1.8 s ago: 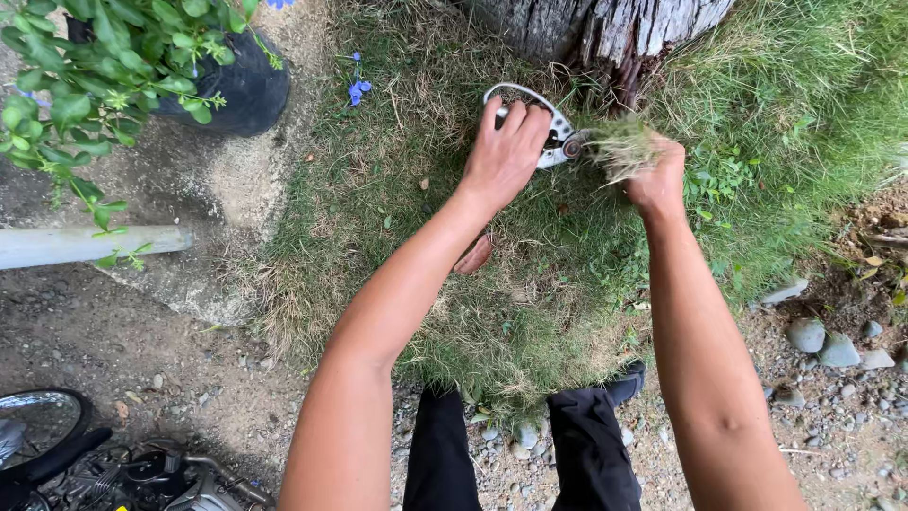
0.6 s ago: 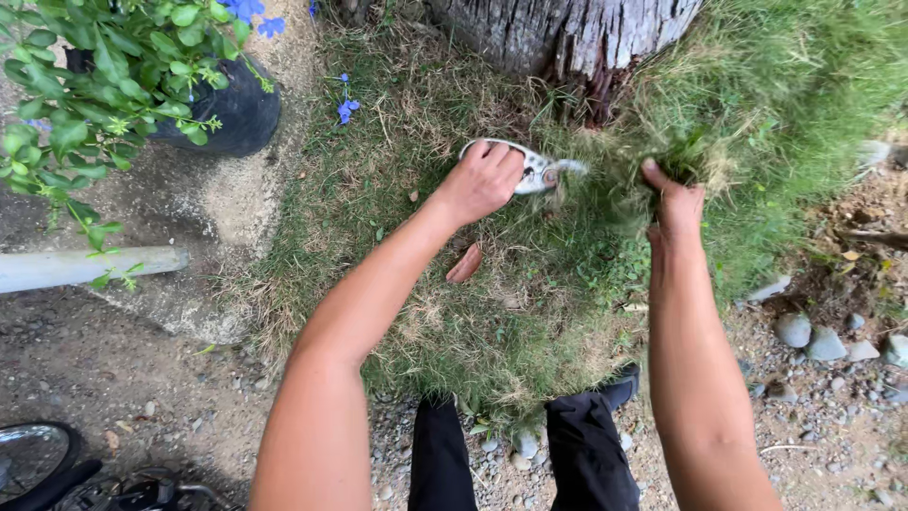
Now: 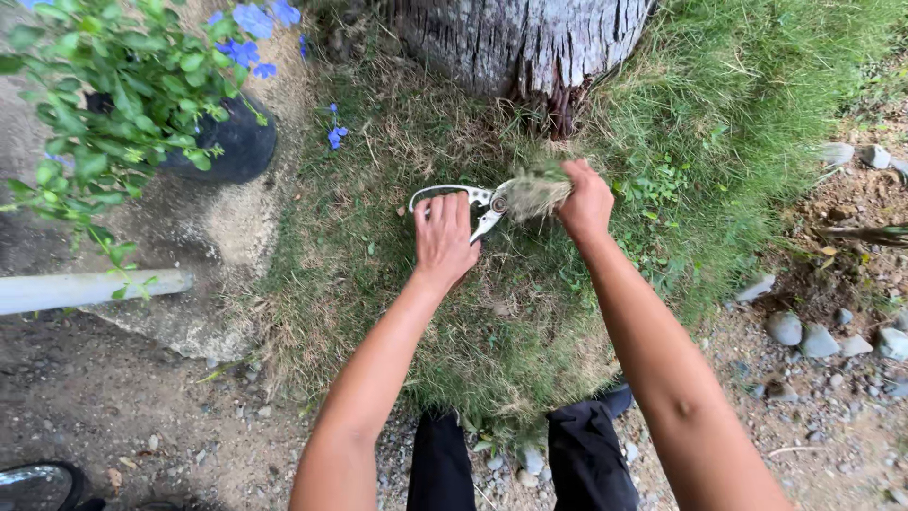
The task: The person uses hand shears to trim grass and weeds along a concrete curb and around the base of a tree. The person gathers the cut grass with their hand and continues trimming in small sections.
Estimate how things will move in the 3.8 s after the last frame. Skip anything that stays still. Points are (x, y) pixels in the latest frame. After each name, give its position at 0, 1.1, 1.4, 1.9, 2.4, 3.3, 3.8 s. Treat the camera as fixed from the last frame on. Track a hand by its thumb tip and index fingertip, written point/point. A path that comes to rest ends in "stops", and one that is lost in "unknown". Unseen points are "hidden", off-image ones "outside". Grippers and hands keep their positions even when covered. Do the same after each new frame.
silver hand shears: (477, 207) (528, 191) (543, 229) (676, 254) (719, 253) (614, 191) (627, 156)
bunch of cut grass: (539, 192) (606, 184) (640, 189) (766, 194) (796, 188) (684, 113) (724, 120)
left hand: (470, 237)/(460, 194) (512, 205)/(510, 188) (542, 264)/(530, 229) (708, 250)/(690, 252) (750, 263)/(727, 251) (640, 185)/(627, 197) (646, 155)/(634, 164)
right hand: (552, 184)/(551, 170) (592, 185)/(586, 177) (608, 187)/(619, 181) (729, 195)/(737, 182) (764, 193)/(767, 183) (665, 120)/(680, 102) (678, 108)/(692, 101)

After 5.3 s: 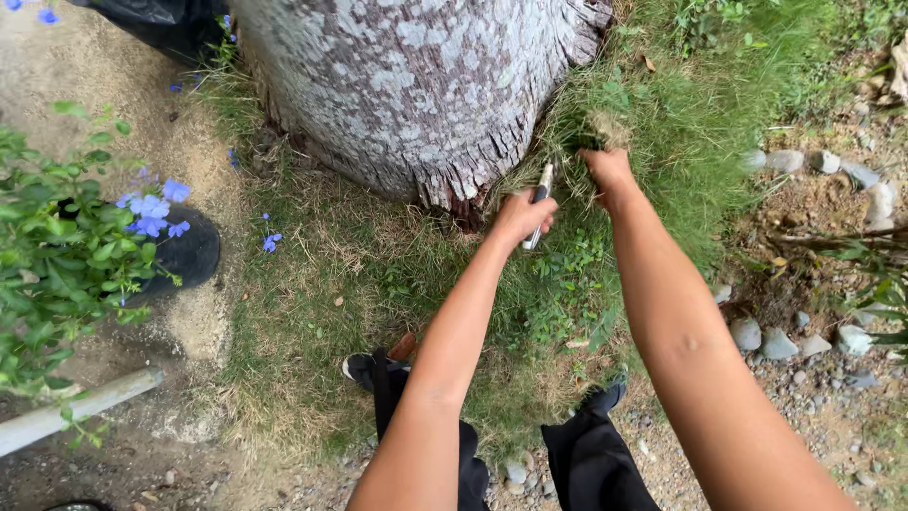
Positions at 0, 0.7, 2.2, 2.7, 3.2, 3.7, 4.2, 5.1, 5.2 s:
silver hand shears: (541, 202) (462, 202) (492, 244) (512, 214) (521, 214) (526, 283) (487, 273) (493, 245) (485, 256)
bunch of cut grass: (604, 132) (515, 184) (513, 169) (573, 155) (578, 159) (623, 175) (518, 197) (551, 178) (544, 174)
left hand: (556, 209)/(553, 213) (454, 237)/(440, 196) (494, 269)/(483, 271) (522, 204)/(524, 214) (533, 205)/(530, 211) (529, 301)/(521, 295) (494, 274)/(495, 275) (499, 242)/(501, 243) (494, 256)/(498, 264)
right hand: (581, 152)/(582, 148) (543, 184)/(534, 160) (535, 181)/(545, 173) (537, 177)/(560, 183) (544, 184)/(563, 190) (588, 205)/(591, 186) (515, 214)/(512, 201) (514, 209)/(517, 205) (512, 205)/(511, 202)

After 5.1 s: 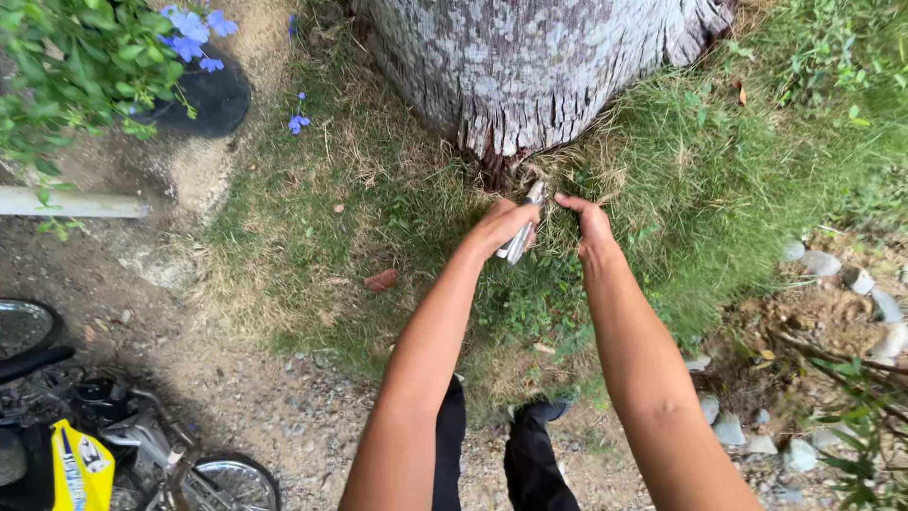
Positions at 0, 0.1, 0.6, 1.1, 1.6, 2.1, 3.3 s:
silver hand shears: (524, 221) (512, 228) (521, 228) (518, 234) (518, 261) (573, 211) (493, 297)
bunch of cut grass: (604, 185) (600, 177) (607, 179) (610, 186) (615, 235) (662, 145) (650, 158)
left hand: (532, 220)/(531, 223) (521, 231)/(520, 241) (527, 229)/(528, 236) (526, 241)/(520, 252) (525, 278)/(531, 262) (584, 220)/(582, 224) (503, 312)/(505, 301)
right hand: (557, 198)/(559, 197) (558, 192)/(555, 191) (560, 194)/(561, 194) (565, 198)/(562, 198) (613, 230)/(624, 230) (622, 171)/(630, 163) (623, 173)/(623, 161)

